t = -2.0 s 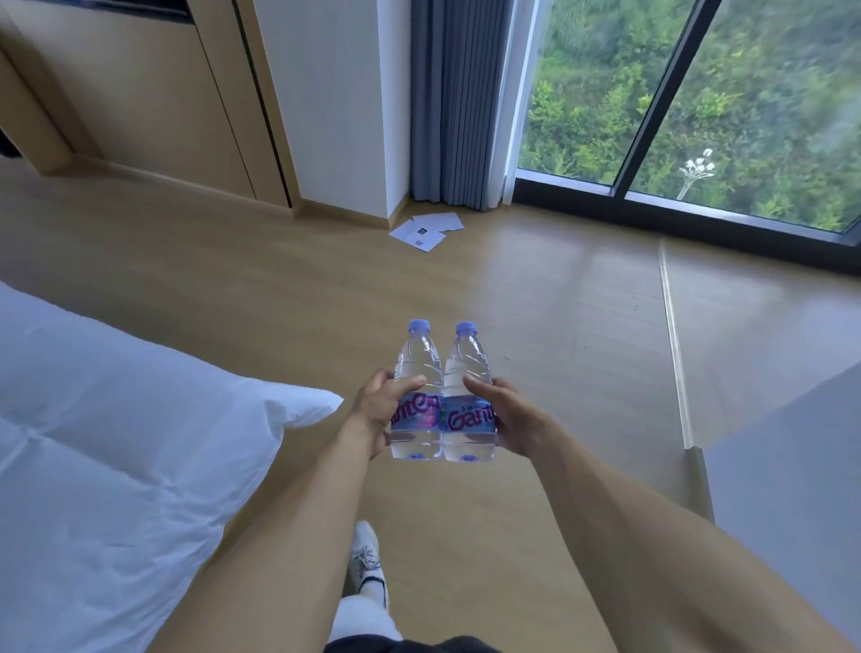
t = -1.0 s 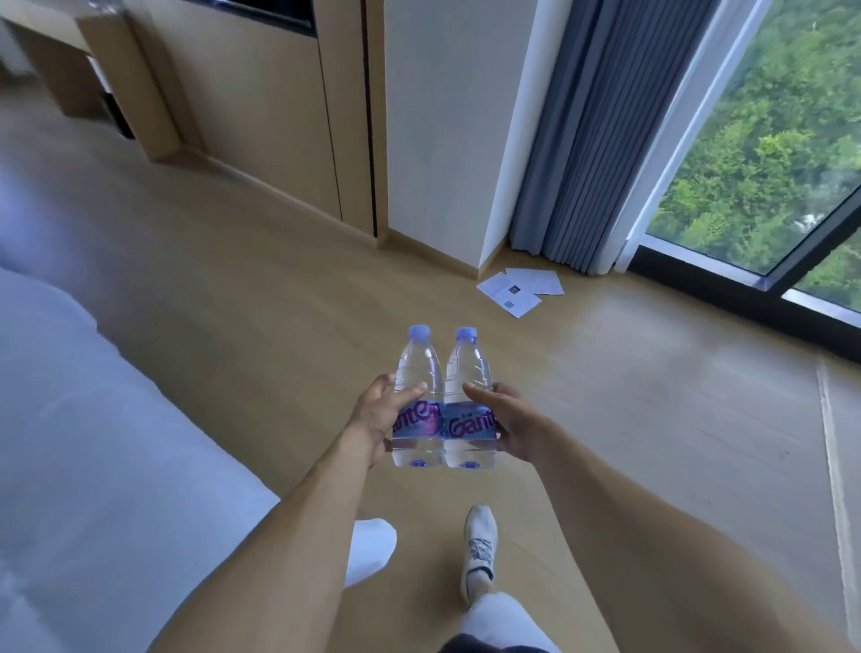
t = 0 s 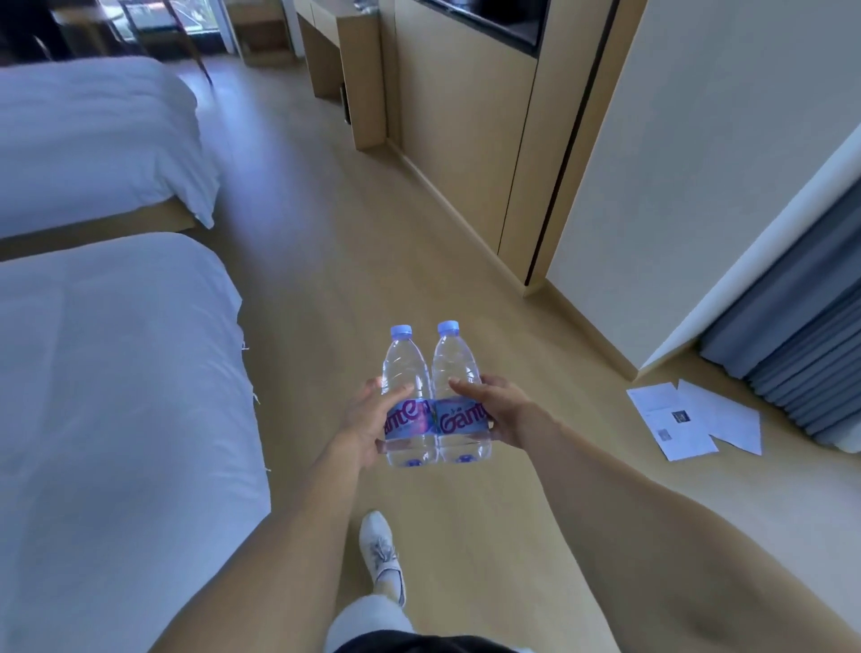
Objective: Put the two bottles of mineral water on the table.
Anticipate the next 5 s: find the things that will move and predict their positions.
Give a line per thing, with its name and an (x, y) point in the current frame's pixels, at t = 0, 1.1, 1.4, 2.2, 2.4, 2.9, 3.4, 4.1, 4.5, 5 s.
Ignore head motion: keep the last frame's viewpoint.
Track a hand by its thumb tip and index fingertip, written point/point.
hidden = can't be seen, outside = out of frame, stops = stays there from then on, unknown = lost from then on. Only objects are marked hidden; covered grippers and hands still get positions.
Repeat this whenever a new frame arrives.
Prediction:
blue-capped Ganten water bottle: (408, 400) (302, 206) (291, 161) (246, 110) (233, 91) (229, 79) (228, 54) (215, 32) (224, 25) (242, 10)
blue-capped Ganten water bottle: (459, 397) (336, 204) (322, 163) (271, 109) (260, 94) (252, 79) (247, 51) (233, 33) (242, 29) (255, 10)
left hand: (418, 388)/(399, 382) (306, 197)/(300, 201) (294, 152)/(288, 157) (249, 100)/(243, 105) (237, 85)/(231, 85) (232, 70)/(227, 75) (229, 42)/(224, 53) (217, 25)/(216, 30) (227, 20)/(225, 22) (244, 5)/(242, 7)
right hand: (445, 385)/(452, 389) (325, 194)/(338, 205) (312, 152)/(323, 165) (262, 100)/(274, 112) (251, 85)/(263, 96) (245, 69)/(253, 80) (240, 43)/(248, 54) (227, 25)/(235, 35) (237, 22)/(244, 31) (250, 1)/(258, 14)

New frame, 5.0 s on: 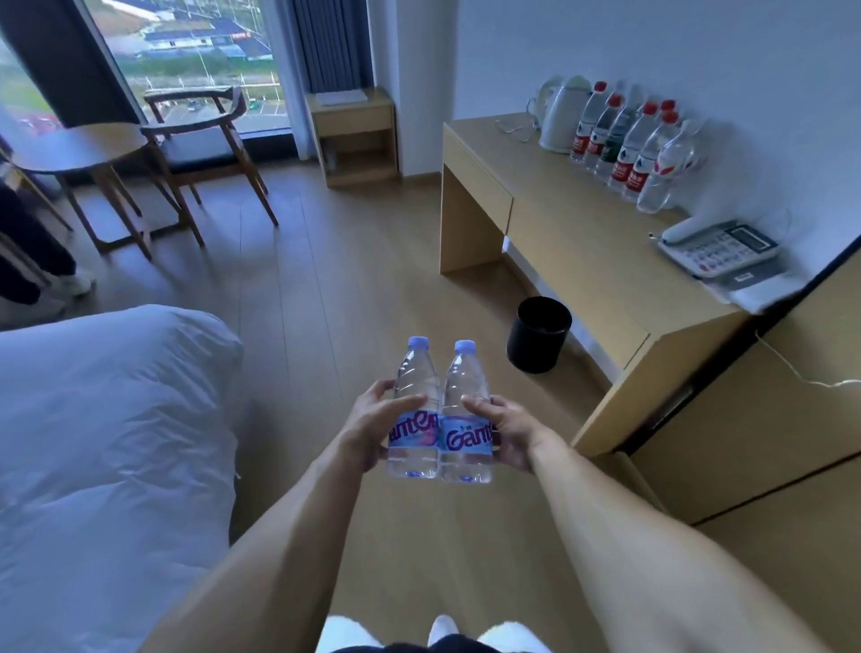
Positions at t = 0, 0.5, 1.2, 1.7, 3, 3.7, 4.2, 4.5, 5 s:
blue-capped Ganten water bottle: (414, 412) (444, 272) (472, 169) (505, 134) (553, 120) (554, 120) (564, 120) stops
blue-capped Ganten water bottle: (465, 416) (484, 289) (501, 187) (528, 144) (571, 137) (567, 126) (570, 130) (577, 129) (577, 127)
left hand: (428, 400)/(411, 386) (455, 269)/(449, 261) (482, 169)/(481, 167) (512, 138)/(511, 132) (551, 135)/(561, 120) (555, 129)/(563, 120) (566, 126)/(575, 118) stops
right hand: (457, 402)/(463, 406) (479, 274)/(484, 285) (498, 173)/(507, 194) (525, 133)/(531, 149) (560, 146)/(581, 140) (566, 131)/(583, 125) (570, 134)/(585, 129) (578, 130)/(596, 130) (579, 130)/(591, 130)

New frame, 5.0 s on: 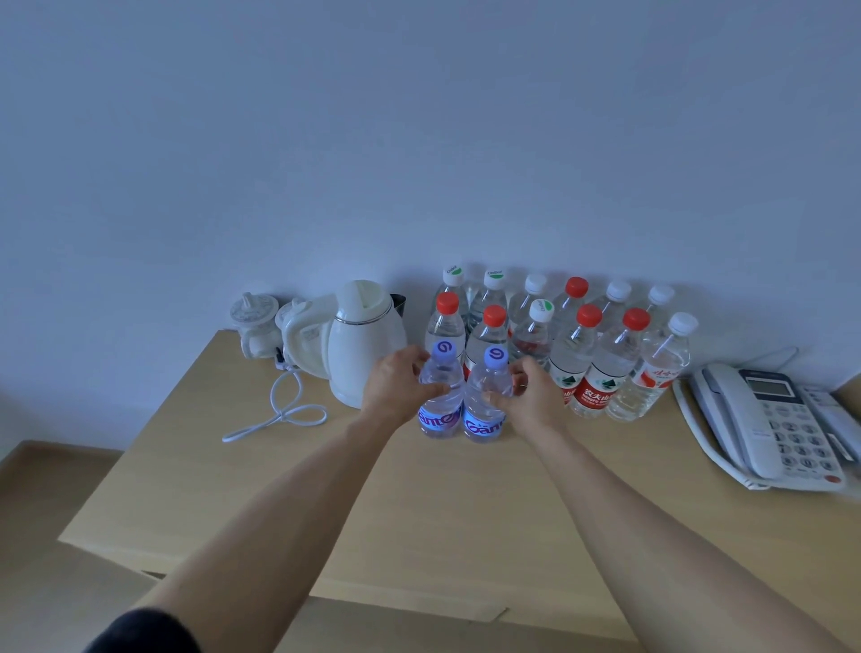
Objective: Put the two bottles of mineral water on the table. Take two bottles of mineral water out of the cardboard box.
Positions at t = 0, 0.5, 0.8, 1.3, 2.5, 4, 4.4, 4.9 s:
left hand: (447, 387)/(430, 363) (446, 387)/(427, 364) (424, 382)/(421, 361) (434, 318)/(433, 299) outside unknown
right hand: (482, 392)/(506, 380) (479, 391)/(504, 377) (492, 399)/(509, 371) (546, 380)/(557, 358) unknown

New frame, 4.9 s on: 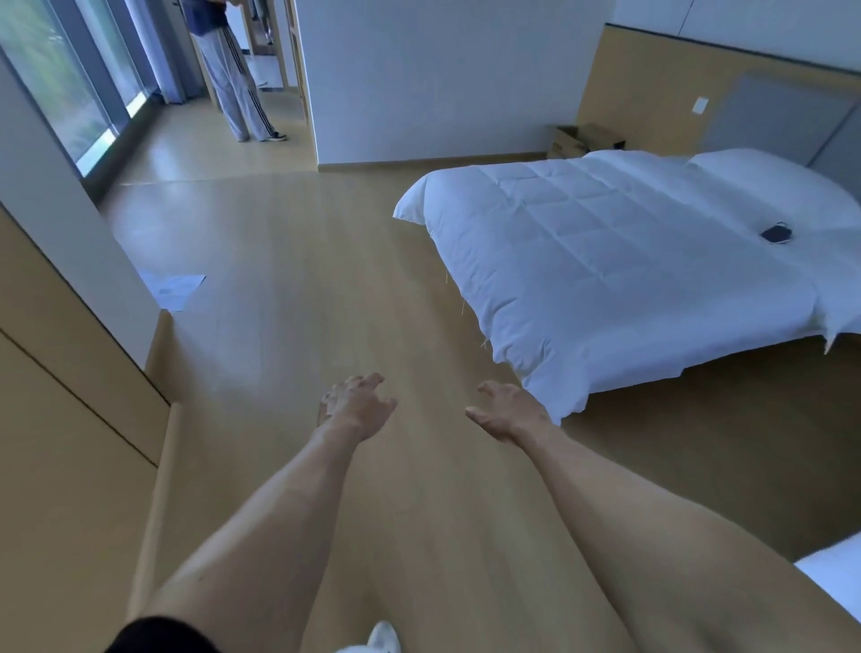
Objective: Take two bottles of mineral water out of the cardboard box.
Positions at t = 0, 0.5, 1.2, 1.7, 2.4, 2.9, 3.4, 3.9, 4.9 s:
left hand: (395, 395)/(381, 376) (354, 303)/(345, 295) (322, 205)/(313, 201) (320, 169)/(316, 165) (313, 136)/(310, 133) (322, 111)/(320, 110) (357, 111)/(357, 111) (371, 96)/(373, 97) (415, 80)/(417, 82)
right hand: (466, 407)/(481, 388) (411, 309)/(425, 301) (364, 212)/(373, 210) (352, 175)/(362, 174) (330, 142)/(339, 142) (338, 117)/(346, 118) (372, 110)/(380, 112) (380, 94)/(389, 97) (420, 84)/(427, 88)

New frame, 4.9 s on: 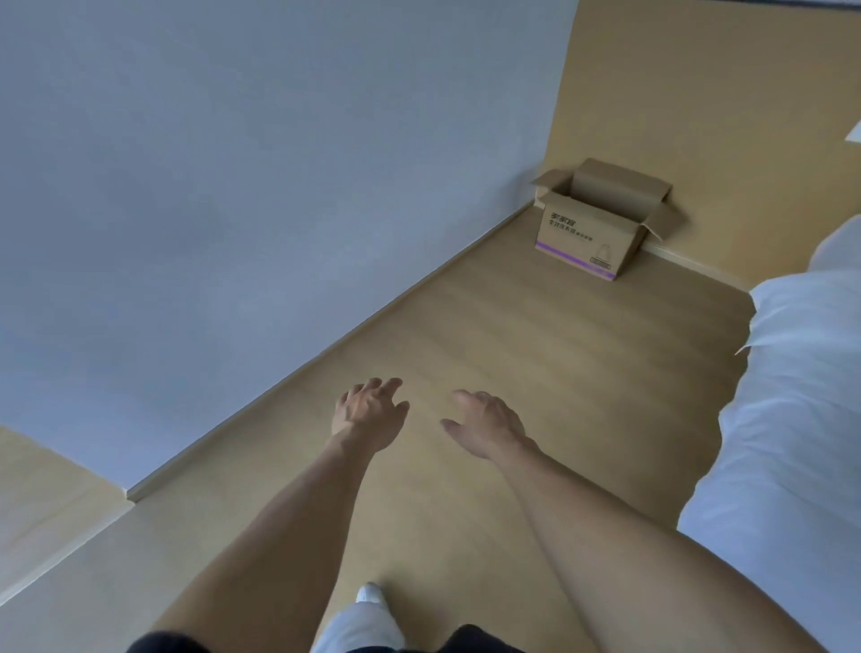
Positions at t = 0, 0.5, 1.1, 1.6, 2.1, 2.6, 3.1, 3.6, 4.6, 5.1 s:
left hand: (405, 399)/(399, 379) (488, 279)/(489, 269) (530, 221)/(533, 216) (543, 164)/(543, 161) (573, 143)/(576, 142) (597, 130)/(597, 133) (618, 138)/(616, 139) (621, 186)/(620, 186) (617, 240)/(613, 237) (610, 236)/(608, 233)
right hand: (441, 420)/(455, 399) (519, 297)/(537, 291) (550, 230)/(570, 231) (564, 173)/(576, 171) (591, 152)/(602, 154) (613, 128)/(620, 134) (635, 144)/(643, 151) (627, 186)/(637, 194) (625, 237)/(635, 244) (628, 237)/(636, 245)

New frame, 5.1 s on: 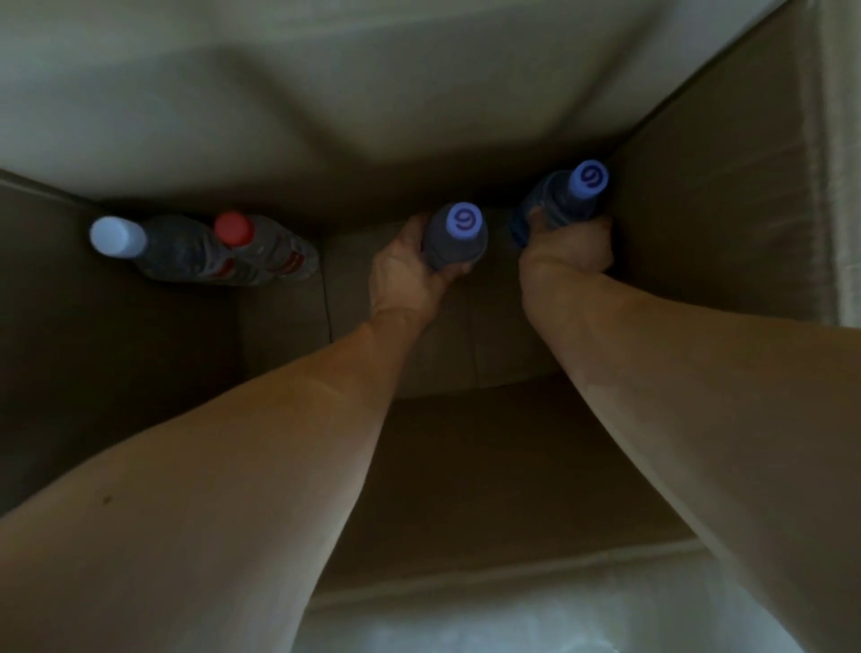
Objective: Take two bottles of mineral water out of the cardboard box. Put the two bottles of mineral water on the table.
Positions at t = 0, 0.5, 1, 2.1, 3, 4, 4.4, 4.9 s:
blue-capped Ganten water bottle: (456, 237) (421, 254) (407, 259) (343, 294) hidden hidden hidden hidden
blue-capped Ganten water bottle: (561, 203) (546, 207) (511, 238) (544, 287) hidden hidden hidden hidden
left hand: (470, 265)/(435, 218) (437, 280)/(401, 235) (421, 287)/(385, 241) (392, 260)/(391, 231) unknown
right hand: (538, 202)/(581, 215) (525, 203)/(574, 213) (496, 255)/(534, 220) (526, 233)/(497, 219) unknown

